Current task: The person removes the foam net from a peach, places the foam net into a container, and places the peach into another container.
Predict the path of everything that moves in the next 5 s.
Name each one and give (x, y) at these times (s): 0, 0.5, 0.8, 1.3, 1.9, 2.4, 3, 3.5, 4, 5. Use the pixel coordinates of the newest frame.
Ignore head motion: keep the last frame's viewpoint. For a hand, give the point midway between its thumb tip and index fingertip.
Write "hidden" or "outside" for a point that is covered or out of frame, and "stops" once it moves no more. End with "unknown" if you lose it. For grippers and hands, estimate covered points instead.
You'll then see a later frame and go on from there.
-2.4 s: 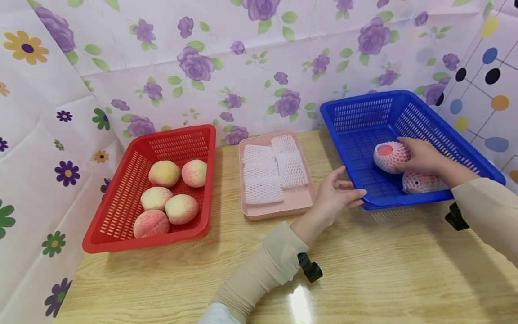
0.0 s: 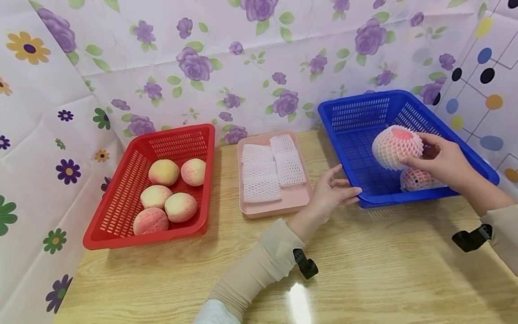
pink and yellow peach: (397, 147) (392, 155) (389, 159) (380, 166) (361, 175) (341, 183) (325, 198) (315, 216) (307, 230) (304, 236)
white foam net: (397, 148) (392, 157) (389, 161) (380, 168) (361, 177) (341, 184) (326, 200) (316, 217) (309, 231) (306, 237)
left hand: (346, 177) (346, 177) (342, 175) (344, 169) (338, 175) (321, 181) (305, 197) (298, 214) (294, 227) (288, 232)
right hand: (399, 148) (396, 155) (394, 160) (382, 167) (363, 175) (345, 180) (328, 193) (315, 209) (306, 223) (300, 228)

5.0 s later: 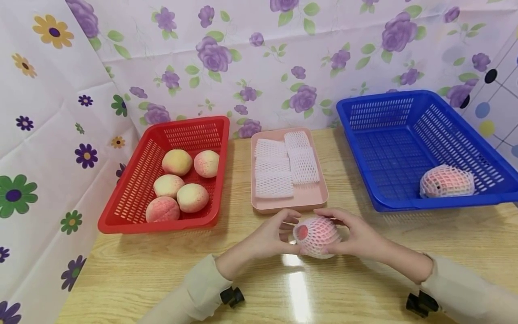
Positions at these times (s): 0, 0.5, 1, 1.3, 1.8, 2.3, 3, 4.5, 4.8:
pink and yellow peach: (316, 237) (330, 236) (331, 235) (331, 234) (330, 234) (326, 229) (321, 228) (316, 225) (316, 225)
white foam net: (318, 238) (332, 238) (332, 237) (332, 236) (331, 235) (328, 230) (324, 228) (318, 225) (318, 225)
left hand: (300, 231) (302, 225) (314, 224) (319, 226) (320, 227) (315, 224) (313, 224) (299, 220) (301, 221)
right hand: (313, 228) (324, 225) (332, 227) (331, 231) (331, 231) (331, 223) (326, 221) stops

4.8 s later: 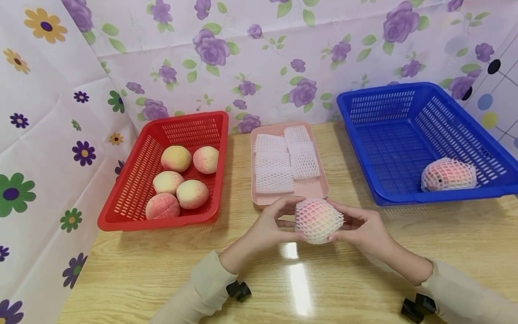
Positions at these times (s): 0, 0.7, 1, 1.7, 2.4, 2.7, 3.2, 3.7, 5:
pink and yellow peach: (317, 221) (312, 216) (311, 216) (315, 218) (317, 221) (314, 219) (312, 215) (310, 211) (292, 203)
white foam net: (319, 221) (316, 216) (316, 216) (319, 218) (320, 221) (320, 220) (319, 215) (320, 211) (309, 200)
left hand: (301, 217) (301, 211) (298, 210) (300, 213) (301, 215) (301, 213) (301, 211) (296, 208) (280, 203)
right hand: (324, 217) (323, 217) (325, 217) (321, 208) (320, 217) (324, 219) (327, 215) (327, 209) (317, 201)

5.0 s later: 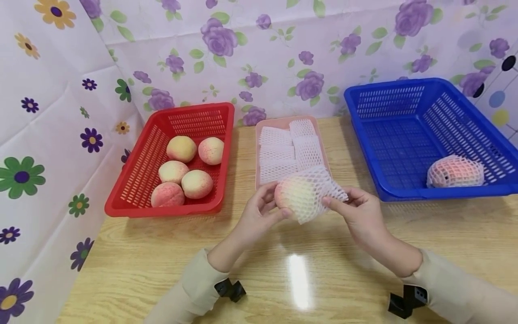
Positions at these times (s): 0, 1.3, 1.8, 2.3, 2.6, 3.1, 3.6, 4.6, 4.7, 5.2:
pink and yellow peach: (296, 196) (214, 168) (197, 172) (191, 181) (193, 185) (194, 186) (196, 189) (205, 192) stops
white foam net: (313, 193) (318, 156) (314, 158) (313, 165) (311, 170) (310, 172) (309, 173) (316, 171) stops
left hand: (284, 195) (208, 167) (190, 169) (187, 178) (187, 183) (189, 184) (192, 186) (195, 167) (198, 164) (226, 150)
right hand: (321, 195) (327, 149) (323, 148) (320, 156) (316, 161) (313, 163) (313, 163) (321, 151) (324, 149) (355, 137)

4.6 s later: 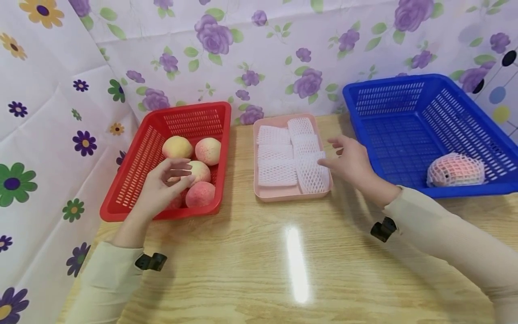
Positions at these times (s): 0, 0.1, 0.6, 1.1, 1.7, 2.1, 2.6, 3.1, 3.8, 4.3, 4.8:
pink and yellow peach: (454, 170) (454, 170) (454, 170) (454, 170) (454, 170) (454, 170) (457, 171) (453, 170) (441, 169) (436, 169) (435, 169)
white foam net: (456, 171) (456, 171) (456, 171) (456, 171) (456, 171) (456, 171) (464, 171) (460, 169) (446, 168) (440, 168) (438, 169)
left hand: (192, 169) (195, 166) (223, 152) (252, 141) (290, 140) (317, 145) (342, 157) (367, 167) (370, 171) stops
right hand: (320, 151) (323, 149) (355, 136) (399, 134) (451, 141) (473, 151) (473, 162) (463, 160) (443, 163) (433, 161) unknown

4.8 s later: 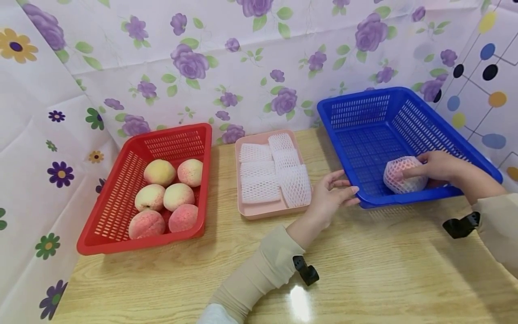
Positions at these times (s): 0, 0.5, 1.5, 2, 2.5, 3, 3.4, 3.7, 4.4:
pink and yellow peach: (404, 174) (403, 175) (402, 164) (400, 159) (399, 156) (393, 154) (386, 157) (376, 164) (350, 181)
white foam net: (403, 175) (402, 176) (400, 165) (399, 161) (398, 159) (392, 157) (385, 161) (375, 168) (348, 185)
left hand: (347, 179) (347, 179) (346, 180) (346, 179) (347, 180) (343, 175) (344, 165) (349, 165) (336, 179)

